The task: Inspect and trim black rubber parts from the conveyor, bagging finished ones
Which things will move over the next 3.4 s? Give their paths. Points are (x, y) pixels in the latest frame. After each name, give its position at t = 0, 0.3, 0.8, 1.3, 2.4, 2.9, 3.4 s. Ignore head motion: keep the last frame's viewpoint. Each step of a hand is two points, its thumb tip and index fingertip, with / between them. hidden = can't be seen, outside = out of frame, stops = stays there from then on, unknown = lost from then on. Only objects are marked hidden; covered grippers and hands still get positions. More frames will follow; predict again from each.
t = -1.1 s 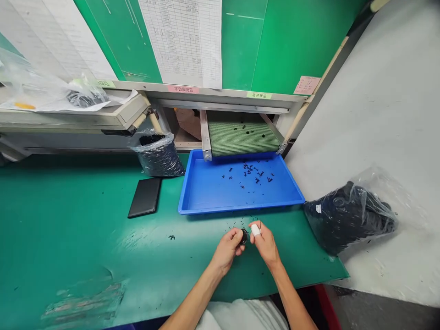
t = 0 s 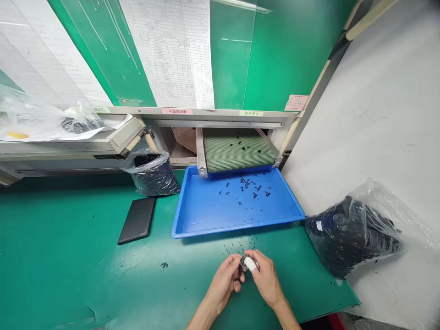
bunch of round black rubber parts: (243, 265) (243, 270) (245, 275) (241, 269) (240, 267) (240, 268) (242, 263)
left hand: (239, 257)/(242, 262) (242, 264)/(241, 276) (245, 265)/(239, 279) (240, 260)/(238, 274) (238, 259)/(236, 270) (238, 258)/(240, 271) (235, 257)/(239, 257)
right hand: (251, 262)/(243, 256) (245, 274)/(244, 273) (247, 266)/(246, 272) (250, 265)/(246, 266) (256, 273)/(244, 263) (249, 268)/(244, 268) (253, 265)/(248, 260)

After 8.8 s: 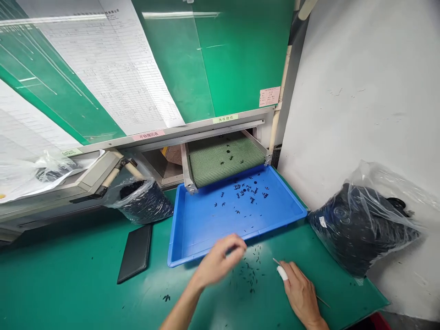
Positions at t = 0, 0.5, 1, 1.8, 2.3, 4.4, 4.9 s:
thin metal trimming tool with white grip: (297, 280) (286, 268) (277, 258) (274, 288) (274, 288) (286, 269) (286, 269)
small black rubber part: hidden (242, 188) (251, 195) (240, 268) (237, 279) hidden hidden
small black rubber part: hidden hidden hidden hidden hidden (249, 199) (247, 280)
left hand: (240, 252)/(246, 257) (241, 187)/(243, 185) (251, 196)/(250, 193) (243, 275)/(241, 264) (236, 280)/(238, 273) (229, 259)/(236, 264) (244, 276)/(250, 275)

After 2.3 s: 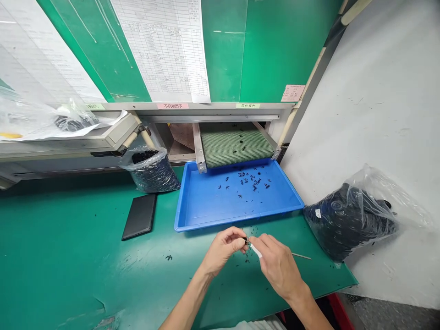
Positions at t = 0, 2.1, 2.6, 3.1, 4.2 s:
thin metal trimming tool with white grip: (277, 250) (280, 246) (280, 246) hidden (270, 259)
small black rubber part: hidden (255, 184) (249, 247) (242, 250) (238, 247)
left hand: (246, 241)/(246, 237) (233, 230)/(237, 236) (248, 243)/(251, 244) (239, 244)/(243, 245) (236, 244)/(240, 244)
right hand: (268, 248)/(250, 241) (260, 187)/(253, 184) (264, 251)/(256, 237) (277, 258)/(267, 257) (257, 259)/(241, 249)

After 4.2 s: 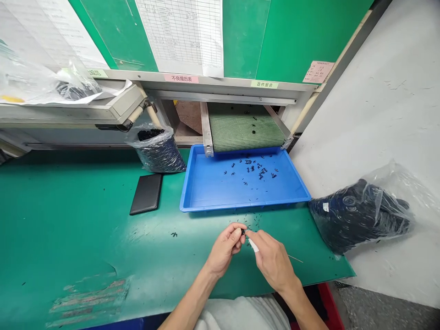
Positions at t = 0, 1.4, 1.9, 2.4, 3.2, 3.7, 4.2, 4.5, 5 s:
thin metal trimming tool with white grip: (274, 246) (284, 228) (284, 228) (284, 228) (288, 240) (284, 254) (274, 246) (273, 245) (276, 242)
small black rubber part: (254, 132) (254, 132) (253, 133) (252, 163) (247, 236) (249, 237) (246, 234) stops
left hand: (241, 229)/(245, 229) (231, 222)/(232, 224) (230, 221)/(230, 222) (231, 216)/(234, 220) (247, 231)/(250, 234) (247, 233)/(251, 236) (244, 231)/(246, 229) (244, 230)/(245, 230) (247, 232)/(248, 230)
right hand: (261, 245)/(245, 234) (280, 234)/(268, 227) (265, 138)/(256, 133) unknown

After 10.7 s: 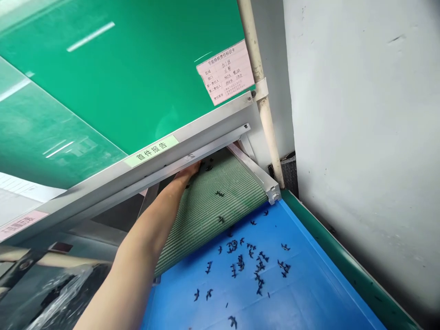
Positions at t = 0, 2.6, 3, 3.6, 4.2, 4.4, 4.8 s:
handful of round black rubber parts: hidden (207, 169) (203, 183) outside hidden hidden hidden

